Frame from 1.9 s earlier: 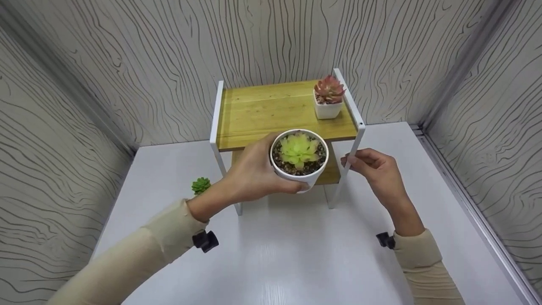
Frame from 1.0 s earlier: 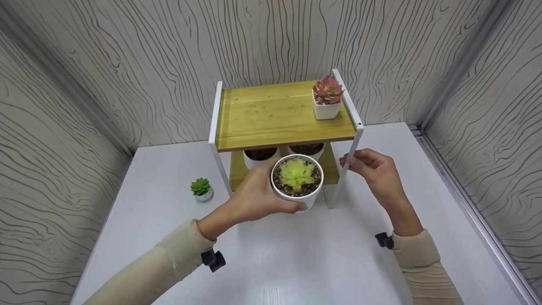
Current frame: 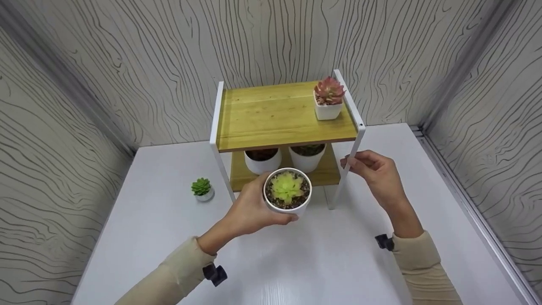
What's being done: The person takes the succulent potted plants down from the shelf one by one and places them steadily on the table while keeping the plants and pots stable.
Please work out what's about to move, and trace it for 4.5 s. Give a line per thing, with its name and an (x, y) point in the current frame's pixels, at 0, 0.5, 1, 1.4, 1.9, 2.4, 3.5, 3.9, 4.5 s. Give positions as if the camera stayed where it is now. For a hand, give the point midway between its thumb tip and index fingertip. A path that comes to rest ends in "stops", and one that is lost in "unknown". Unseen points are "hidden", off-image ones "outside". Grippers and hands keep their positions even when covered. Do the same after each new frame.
yellow-green succulent in round white pot: (288, 192) (276, 197) (262, 202) (254, 206) (247, 206) (240, 211) (221, 218) (214, 219) (203, 218)
left hand: (299, 203) (288, 209) (274, 212) (266, 216) (259, 216) (252, 221) (232, 226) (224, 227) (213, 226)

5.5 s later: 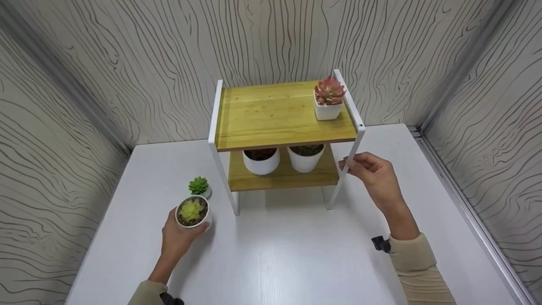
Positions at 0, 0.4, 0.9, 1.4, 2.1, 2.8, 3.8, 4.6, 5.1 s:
right hand: (351, 169) (352, 168) (352, 169) (352, 169) (352, 169) (351, 169) (357, 165) (375, 157) (382, 154)

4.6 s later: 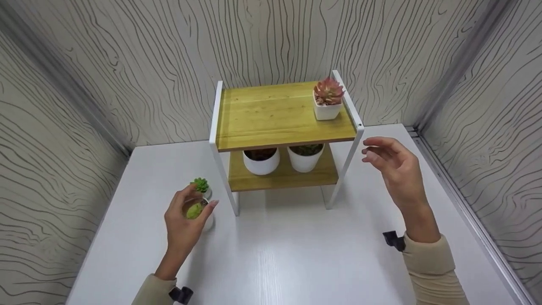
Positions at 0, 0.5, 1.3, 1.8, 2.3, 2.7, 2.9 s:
left hand: (215, 202) (226, 197) (230, 185) (227, 175) stops
right hand: (374, 156) (381, 153) (372, 140) (365, 125) (348, 121) (349, 127) (345, 123)

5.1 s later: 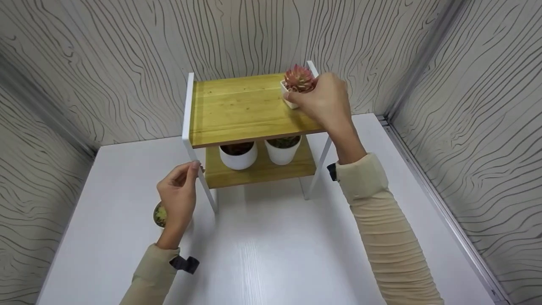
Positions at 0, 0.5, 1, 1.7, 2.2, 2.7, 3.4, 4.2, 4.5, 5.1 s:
red succulent in square white pot: (297, 87) (296, 87) (295, 89) (296, 92) (294, 99) (298, 110) (307, 125) (311, 142) (313, 147) (323, 157)
right hand: (300, 104) (300, 104) (300, 103) (302, 106) (299, 115) (304, 124) (312, 140) (317, 157) (319, 161) (330, 170)

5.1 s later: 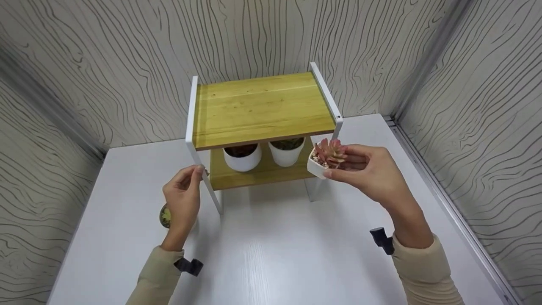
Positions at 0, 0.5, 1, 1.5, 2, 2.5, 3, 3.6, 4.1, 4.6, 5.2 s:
red succulent in square white pot: (326, 158) (346, 156) (360, 152) (363, 149) (362, 143) (360, 141) (354, 144) (349, 150) (350, 161) (349, 167) (348, 169)
right hand: (333, 171) (352, 169) (366, 166) (370, 161) (372, 154) (367, 153) (361, 154) (355, 160) (356, 172) (356, 178) (353, 180)

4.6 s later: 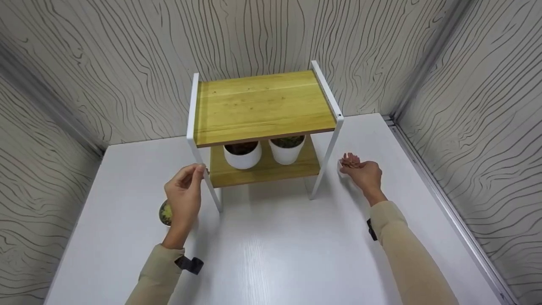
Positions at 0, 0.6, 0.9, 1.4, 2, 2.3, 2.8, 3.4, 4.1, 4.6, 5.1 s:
right hand: (355, 176) (352, 178) (351, 178) (350, 178) (350, 178) (350, 178) (352, 174) (357, 176) (361, 170) (353, 167) (348, 163)

